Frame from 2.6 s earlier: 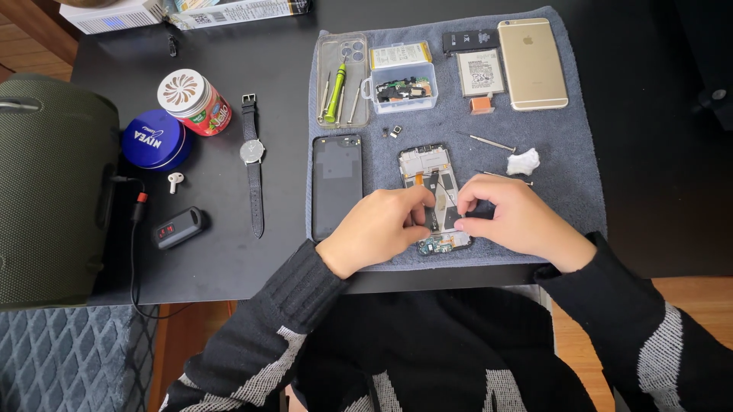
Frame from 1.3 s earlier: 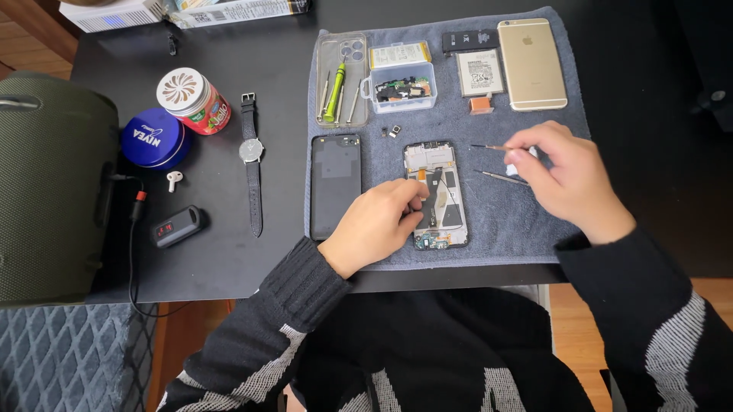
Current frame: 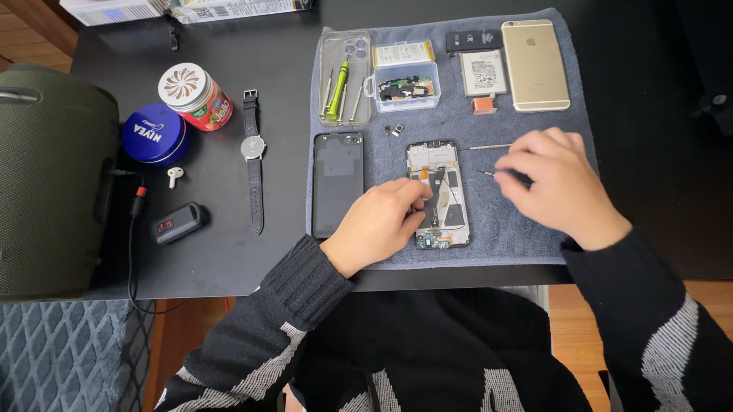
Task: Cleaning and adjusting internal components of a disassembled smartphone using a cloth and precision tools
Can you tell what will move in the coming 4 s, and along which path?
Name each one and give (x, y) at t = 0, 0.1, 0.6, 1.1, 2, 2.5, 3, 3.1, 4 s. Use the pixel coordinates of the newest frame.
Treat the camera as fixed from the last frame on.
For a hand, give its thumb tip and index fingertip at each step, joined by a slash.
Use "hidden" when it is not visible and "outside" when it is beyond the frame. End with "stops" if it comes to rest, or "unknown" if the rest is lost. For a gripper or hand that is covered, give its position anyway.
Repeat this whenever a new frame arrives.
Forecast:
silver precision screwdriver: (496, 176) (496, 176) (468, 219) (461, 228) (457, 223) stops
left hand: (414, 213)/(425, 201) (414, 213)/(425, 201) (411, 211)/(426, 200) (416, 216)/(426, 201) (416, 216)/(425, 203) (417, 216)/(426, 204) (419, 235)/(420, 236) (420, 236)/(421, 239) (419, 236)/(414, 241)
right hand: (498, 177)/(497, 173) (498, 183)/(501, 180) (470, 225)/(471, 224) (464, 229)/(466, 229) (458, 221)/(457, 219) (457, 221)/(456, 220) stops

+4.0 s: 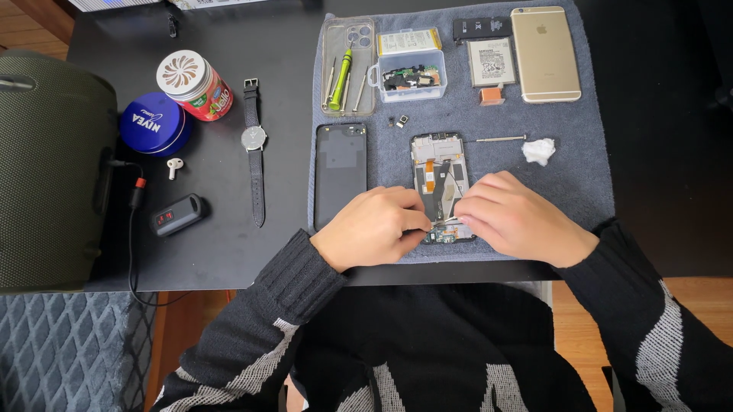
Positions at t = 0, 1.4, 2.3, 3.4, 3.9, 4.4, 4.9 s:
silver precision screwdriver: (457, 219) (459, 217) (456, 221) (460, 218) (472, 201) (463, 216) (464, 217)
right hand: (460, 217)/(459, 218) (466, 214)/(464, 217) (462, 218)/(459, 222) (467, 212)/(461, 219) (479, 199)/(472, 205) (471, 209)/(466, 217) (469, 210)/(469, 220)

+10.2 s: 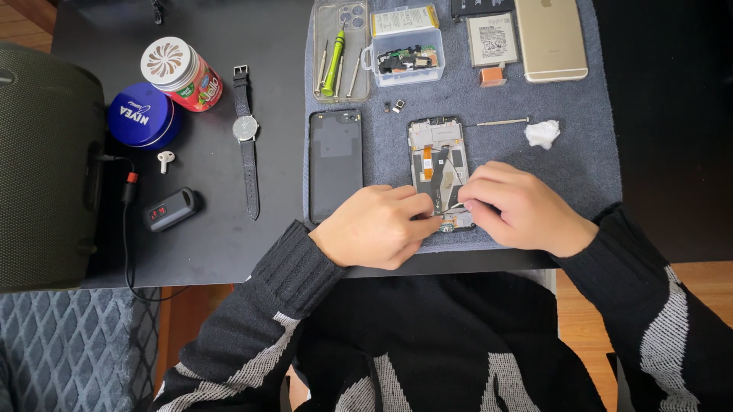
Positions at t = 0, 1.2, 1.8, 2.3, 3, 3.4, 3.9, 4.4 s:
silver precision screwdriver: (462, 205) (473, 192) (474, 188) (474, 187) (472, 188) (471, 188) (473, 182) (473, 179)
left hand: (426, 229)/(429, 230) (428, 236)/(427, 228) (425, 235)/(431, 227) (419, 231)/(415, 233) (420, 228)/(416, 231) (418, 230)/(414, 231) (419, 226)/(415, 229) (424, 229)/(421, 225)
right hand: (468, 197)/(467, 207) (479, 185)/(468, 193) (481, 183)/(473, 189) (482, 182)/(473, 188) (479, 183)/(469, 188) (478, 182)/(471, 188) (482, 179)/(474, 185) (485, 175)/(476, 179)

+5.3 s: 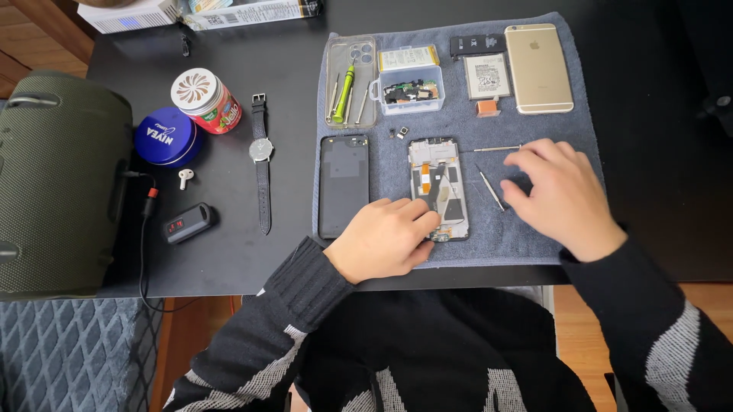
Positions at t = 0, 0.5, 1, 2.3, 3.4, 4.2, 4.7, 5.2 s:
crumpled white wipe: (533, 161) (534, 162) (532, 159) (545, 146) (532, 202) (512, 219) stops
small black phone module: hidden hidden hidden (420, 95) (495, 227) stops
left hand: (429, 240)/(421, 230) (427, 232)/(420, 204) (419, 235)/(410, 240) (398, 101)/(402, 94) (482, 184)/(476, 185) (487, 233)/(483, 220) stops
right hand: (508, 185)/(509, 166) (528, 181)/(529, 163) (530, 170)/(528, 164) (548, 147)/(545, 140) (525, 209)/(533, 205) (522, 222)/(514, 225) (518, 231)/(511, 231) (515, 224)/(513, 226)

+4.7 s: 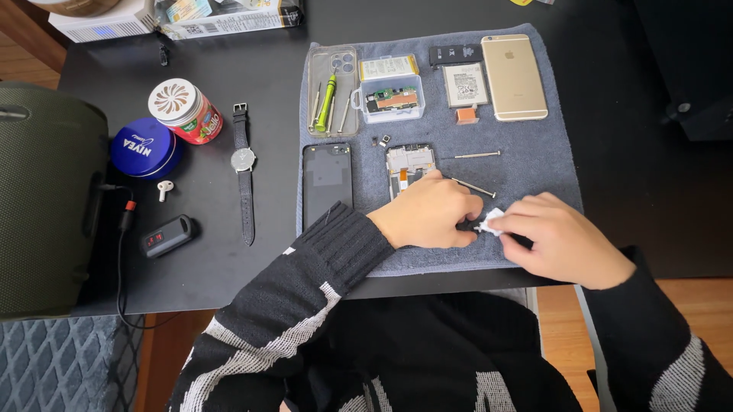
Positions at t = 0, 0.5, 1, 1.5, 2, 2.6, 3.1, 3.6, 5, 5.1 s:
crumpled white wipe: (493, 221) (489, 219) (489, 217) (490, 217) (486, 218) (490, 213) (491, 211) (473, 220) (478, 217) (488, 206)
left hand: (470, 237)/(462, 222) (472, 238)/(463, 225) (472, 238)/(464, 223) (470, 236)/(462, 224) (471, 237)/(462, 224) (471, 238)/(462, 224) (455, 238)/(475, 211) (460, 238)/(484, 200) (464, 227)/(474, 212) (465, 226)/(475, 213)
right hand: (499, 235)/(492, 234) (495, 227)/(494, 229) (496, 223)/(500, 228) (500, 221)/(500, 227) (494, 224)/(497, 233) (497, 219)/(495, 221) (498, 217)/(494, 215) (477, 223)/(474, 227) (485, 222)/(486, 227) (495, 213)/(493, 215)

